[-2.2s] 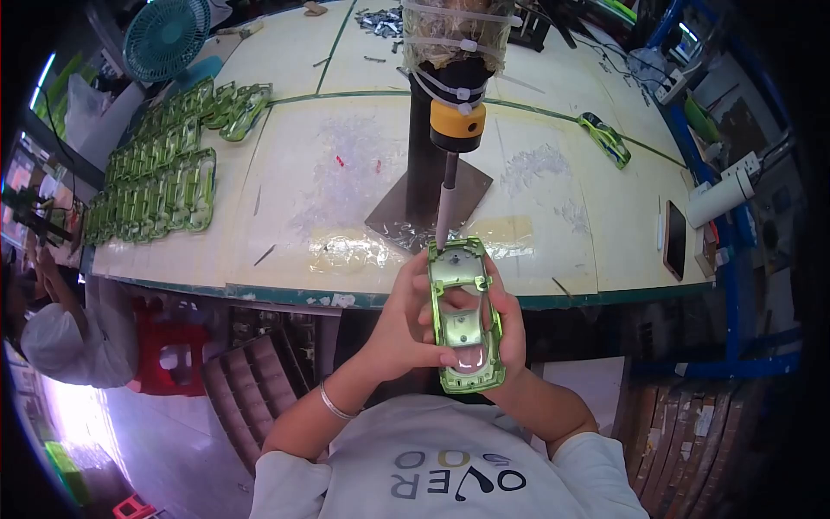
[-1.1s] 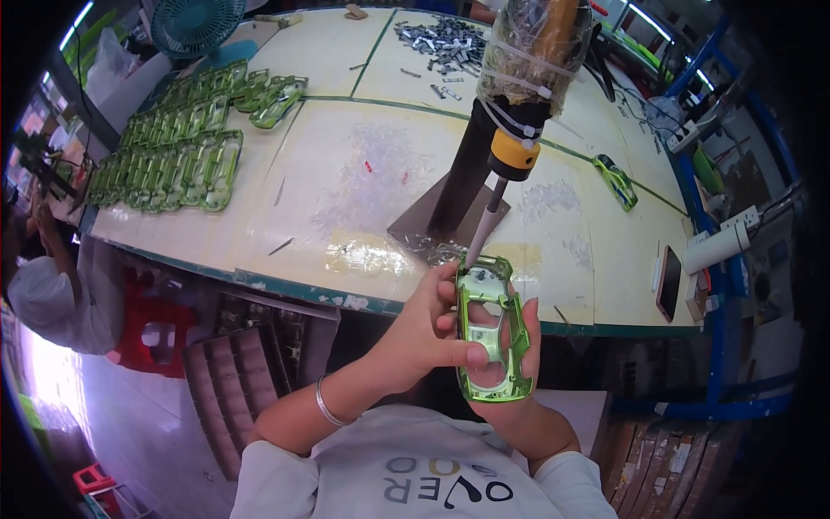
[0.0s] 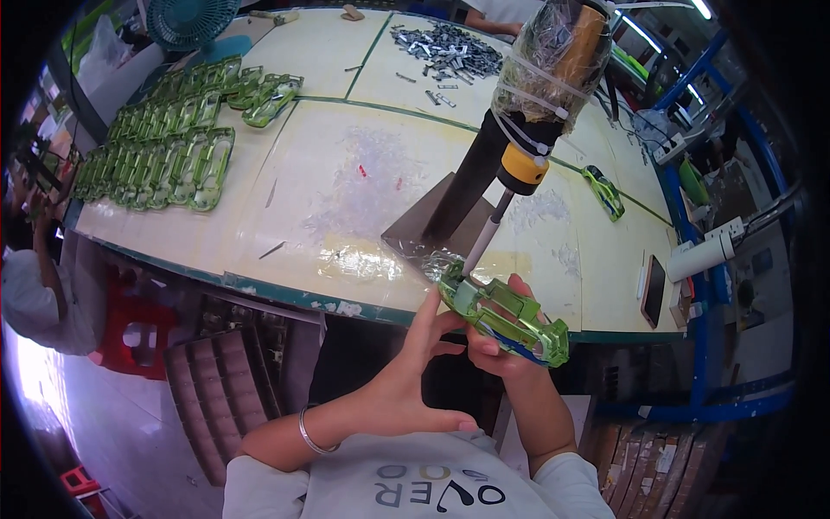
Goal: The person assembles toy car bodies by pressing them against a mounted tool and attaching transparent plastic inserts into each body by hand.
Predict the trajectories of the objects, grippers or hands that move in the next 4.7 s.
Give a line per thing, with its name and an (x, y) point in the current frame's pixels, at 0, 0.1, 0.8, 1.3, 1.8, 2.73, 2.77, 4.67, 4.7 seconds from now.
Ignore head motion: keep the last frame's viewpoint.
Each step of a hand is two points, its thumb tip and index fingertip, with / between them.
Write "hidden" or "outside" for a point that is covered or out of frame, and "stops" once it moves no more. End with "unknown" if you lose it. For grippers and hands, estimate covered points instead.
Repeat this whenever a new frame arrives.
green toy car body: (503, 318) (505, 319) (485, 330) (600, 238) (607, 159) stops
green toy car body: (214, 169) (214, 169) (214, 169) (214, 169) (214, 168) (436, 375) (439, 375) (495, 385) (495, 386)
left hand: (474, 424)/(435, 283) (476, 427)/(436, 285) (453, 406)/(424, 292) (288, 293)/(285, 277) (209, 225)/(199, 200) (295, 198)/(302, 191) (295, 205)/(302, 199) (454, 399)/(464, 375) (454, 399)/(463, 376)
right hand: (515, 279)/(473, 275) (516, 280)/(477, 278) (493, 292)/(443, 312) (600, 257)/(605, 234) (593, 183)/(608, 169) (416, 415)/(436, 351) (419, 414)/(440, 352) (463, 407)/(495, 353) (463, 407)/(495, 353)

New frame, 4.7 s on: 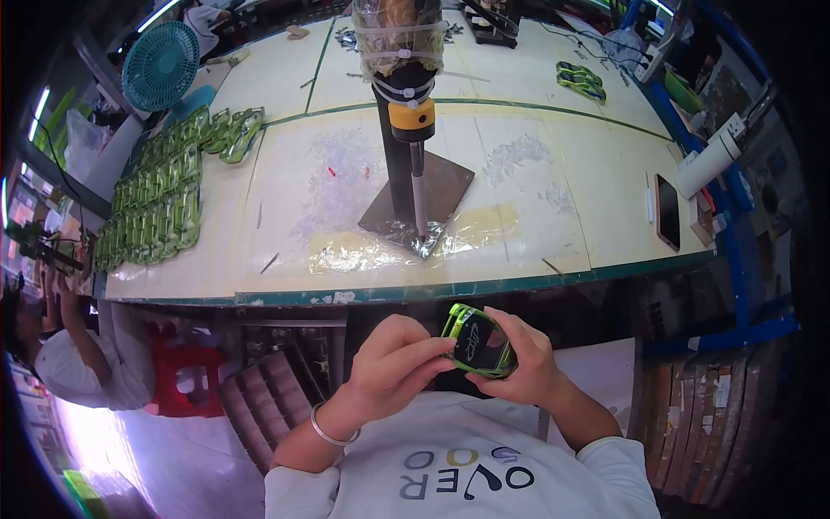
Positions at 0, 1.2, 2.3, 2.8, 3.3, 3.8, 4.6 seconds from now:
green toy car body: (477, 341) (468, 334) (448, 346) (430, 350) (429, 345) (440, 347) (454, 361)
small transparent plastic insert: hidden hidden hidden hidden hidden (485, 318) (479, 342)
left hand: (449, 364)/(448, 337) (431, 335)/(452, 336) (405, 323)/(430, 326) (396, 331)/(417, 334) (399, 330)/(420, 333) (428, 344)/(440, 348) (445, 361)/(446, 364)
right hand: (474, 372)/(488, 310) (474, 360)/(484, 310) (492, 327)/(493, 290) (529, 192)/(527, 191) (527, 197)/(526, 194) (491, 327)/(496, 320) (486, 348)/(487, 332)

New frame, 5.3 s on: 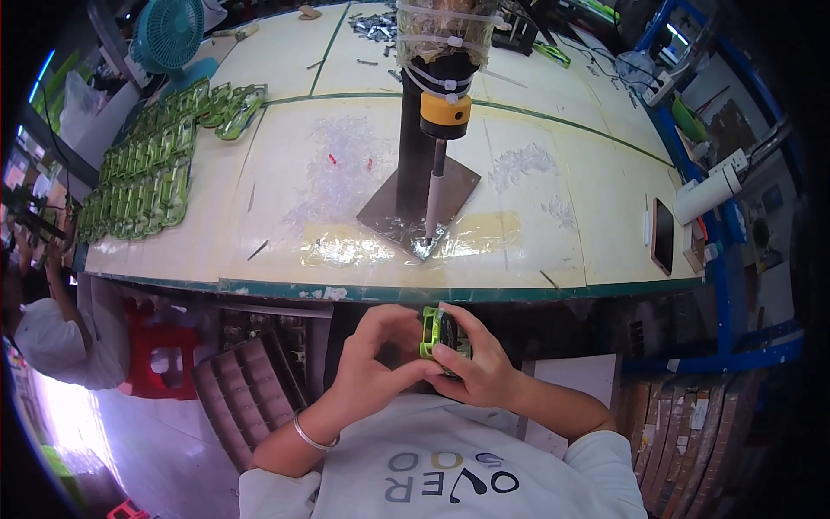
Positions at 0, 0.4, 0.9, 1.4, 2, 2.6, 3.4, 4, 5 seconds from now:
green toy car body: (444, 336) (449, 363) (467, 342) (466, 321) (460, 327) (458, 302) (473, 301) (475, 279) (481, 288)
left hand: (435, 362)/(420, 327) (435, 382)/(440, 310) (461, 399)/(436, 289) (463, 366)/(429, 265) (459, 362)/(429, 274) (451, 335)/(421, 237) (467, 326)/(432, 246) (470, 365)/(406, 257) (467, 376)/(409, 272)
right hand: (426, 373)/(427, 345) (445, 400)/(455, 332) (496, 326)/(459, 286) (495, 294)/(431, 297) (488, 303)/(431, 291) (499, 260)/(428, 253) (518, 262)/(437, 266) (490, 238)/(442, 249) (488, 246)/(443, 261)

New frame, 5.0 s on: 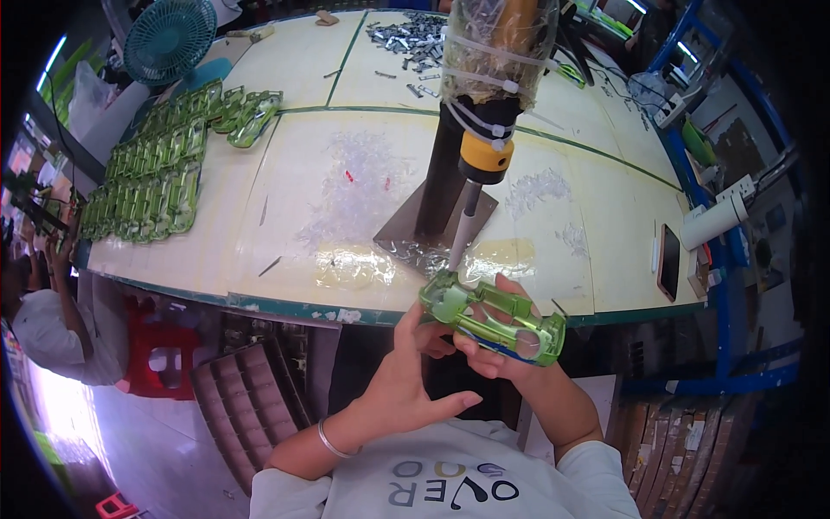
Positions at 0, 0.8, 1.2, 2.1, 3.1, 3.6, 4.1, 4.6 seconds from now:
green toy car body: (493, 319) (582, 127) stops
green toy car body: (185, 200) (180, 208) (245, 338) (455, 388) (479, 400) (489, 404) (495, 389) (476, 383)
small transparent plastic insert: hidden hidden hidden hidden (334, 324) (453, 376) hidden hidden
left hand: (474, 401)/(421, 300) (194, 253)/(185, 240) (260, 338)/(261, 340) (306, 211)/(302, 207) (324, 330)/(329, 307) (438, 399)/(453, 377) (447, 397)/(466, 374) (404, 353)/(423, 342)
right hand: (499, 275)/(455, 290) (587, 139)/(593, 119) (514, 347)/(524, 332) (438, 399)/(459, 339) (465, 399)/(449, 342) (455, 403)/(474, 336) (459, 397)/(480, 333) (473, 361)/(482, 316)

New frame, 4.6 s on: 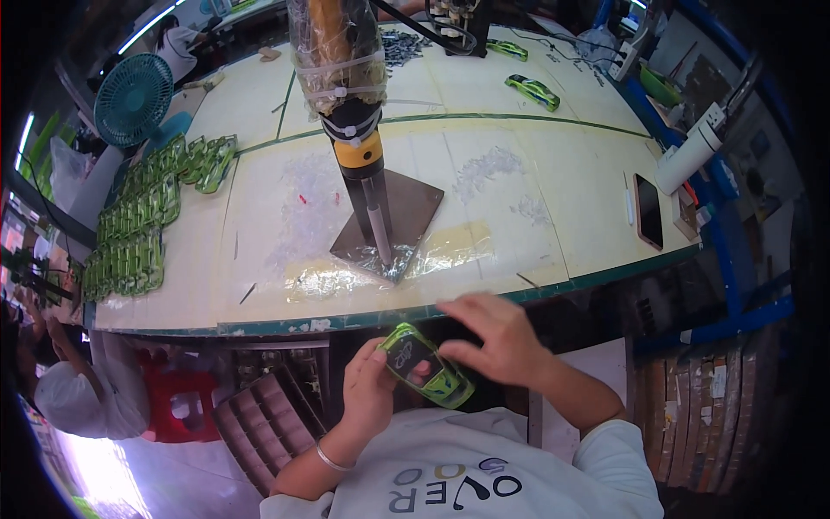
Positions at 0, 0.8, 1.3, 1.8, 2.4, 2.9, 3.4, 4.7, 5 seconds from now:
green toy car body: (427, 367) (417, 369) (420, 374) (432, 371) (438, 369) (431, 363) (432, 369) (376, 372) (383, 376)
small transparent plastic insert: hidden hidden hidden (466, 321) (449, 344) (451, 346) (449, 348) hidden hidden
left hand: (379, 351)/(400, 338) (380, 355)/(397, 347) (387, 358)/(410, 354) (412, 363)/(426, 357) (426, 370)/(432, 355) (420, 370)/(425, 351) (421, 376)/(426, 359) (344, 367)/(353, 355) (348, 372)/(357, 359)
right hand: (449, 349)/(448, 303) (514, 207)/(513, 205) (503, 262)/(495, 257) (479, 324)/(469, 317) (460, 357)/(454, 342) (461, 354)/(456, 344) (457, 353)/(455, 342) (527, 214)/(529, 218) (531, 238)/(532, 237)

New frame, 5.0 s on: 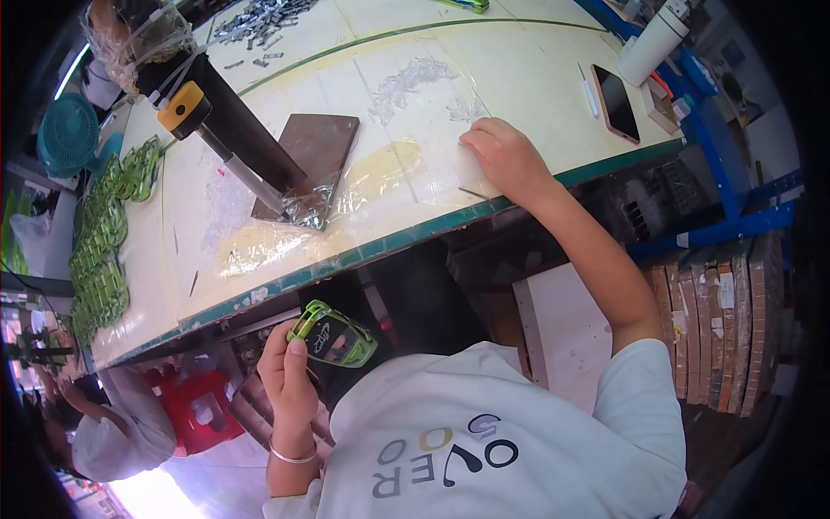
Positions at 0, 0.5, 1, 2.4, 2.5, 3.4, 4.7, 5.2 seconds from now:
green toy car body: (333, 335) (338, 339) (349, 336) (353, 337) (359, 338) (385, 337) (380, 292) (356, 264)
left hand: (294, 339)/(304, 322) (298, 343)/(309, 326) (325, 335)/(336, 322) (333, 335)/(343, 319) (340, 335)/(348, 319) (372, 348)/(378, 328) (379, 357)/(339, 242) (360, 314)/(304, 210)
right hand: (473, 145)/(474, 144) (467, 145)/(461, 141) (470, 141)/(464, 142) (477, 162)/(478, 165) (461, 200)/(462, 199) (412, 314)/(412, 308) (387, 269)/(355, 232) (368, 206)/(313, 239)

